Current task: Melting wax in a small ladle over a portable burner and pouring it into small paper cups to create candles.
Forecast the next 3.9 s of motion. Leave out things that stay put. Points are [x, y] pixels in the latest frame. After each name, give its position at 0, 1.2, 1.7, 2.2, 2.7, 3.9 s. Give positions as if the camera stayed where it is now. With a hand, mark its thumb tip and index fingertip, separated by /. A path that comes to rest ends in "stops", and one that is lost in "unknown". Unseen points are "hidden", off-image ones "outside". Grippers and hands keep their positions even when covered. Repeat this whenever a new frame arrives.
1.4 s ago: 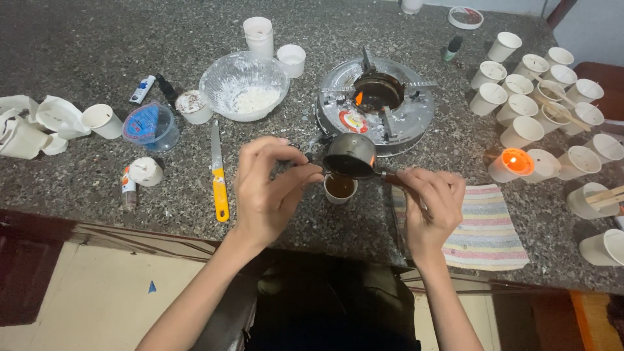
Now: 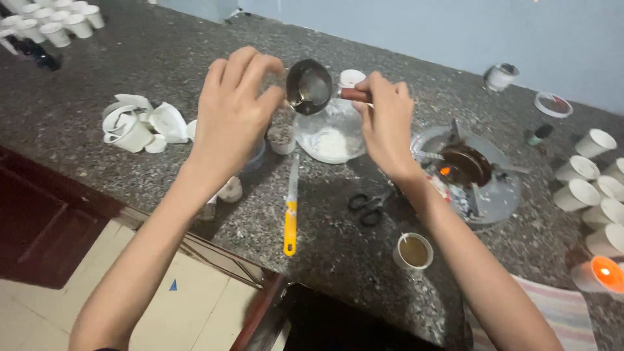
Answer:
small metal ladle with wooden handle: [310, 87] [277, 105] [275, 103] [305, 80] [380, 97] [489, 151]
small metal spoon: [292, 102] hidden hidden hidden [348, 93] [479, 152]
left hand: [274, 88]/[269, 99] [247, 122]/[247, 127] [237, 119]/[238, 123] [217, 115]/[216, 121] [316, 91]/[314, 97] [466, 177]/[467, 147]
right hand: [362, 101]/[361, 96] [314, 111]/[309, 111] [319, 118]/[307, 110] [329, 106]/[340, 103] [410, 129]/[428, 122] [513, 185]/[527, 179]

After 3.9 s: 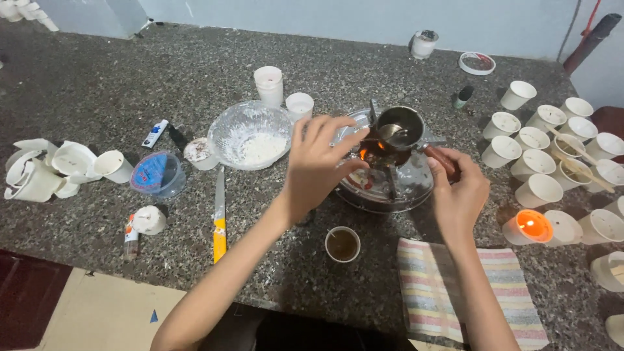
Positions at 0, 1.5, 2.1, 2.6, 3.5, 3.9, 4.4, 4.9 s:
small metal ladle with wooden handle: [400, 128] [400, 107] [399, 109] [401, 109] [404, 103] [410, 101] [410, 100] [406, 104]
small metal spoon: [378, 134] [390, 125] [387, 128] [387, 128] [391, 124] [400, 124] stops
black-handled scissors: [307, 215] [297, 210] [278, 206] [306, 162] [356, 116] [369, 137] [272, 113] [243, 145]
left hand: [373, 161]/[366, 131] [291, 226]/[280, 212] [270, 238]/[255, 227] [295, 176]/[280, 169] [325, 113]/[315, 122] [332, 122]/[339, 125] [285, 167]/[275, 120] [271, 181]/[249, 141]
right hand: [427, 158]/[439, 149] [432, 132]/[438, 127] [427, 134]/[435, 128] [432, 136]/[433, 127] [434, 134]/[439, 126] [438, 134]/[444, 124] [440, 133]/[440, 124] [441, 132]/[434, 127]

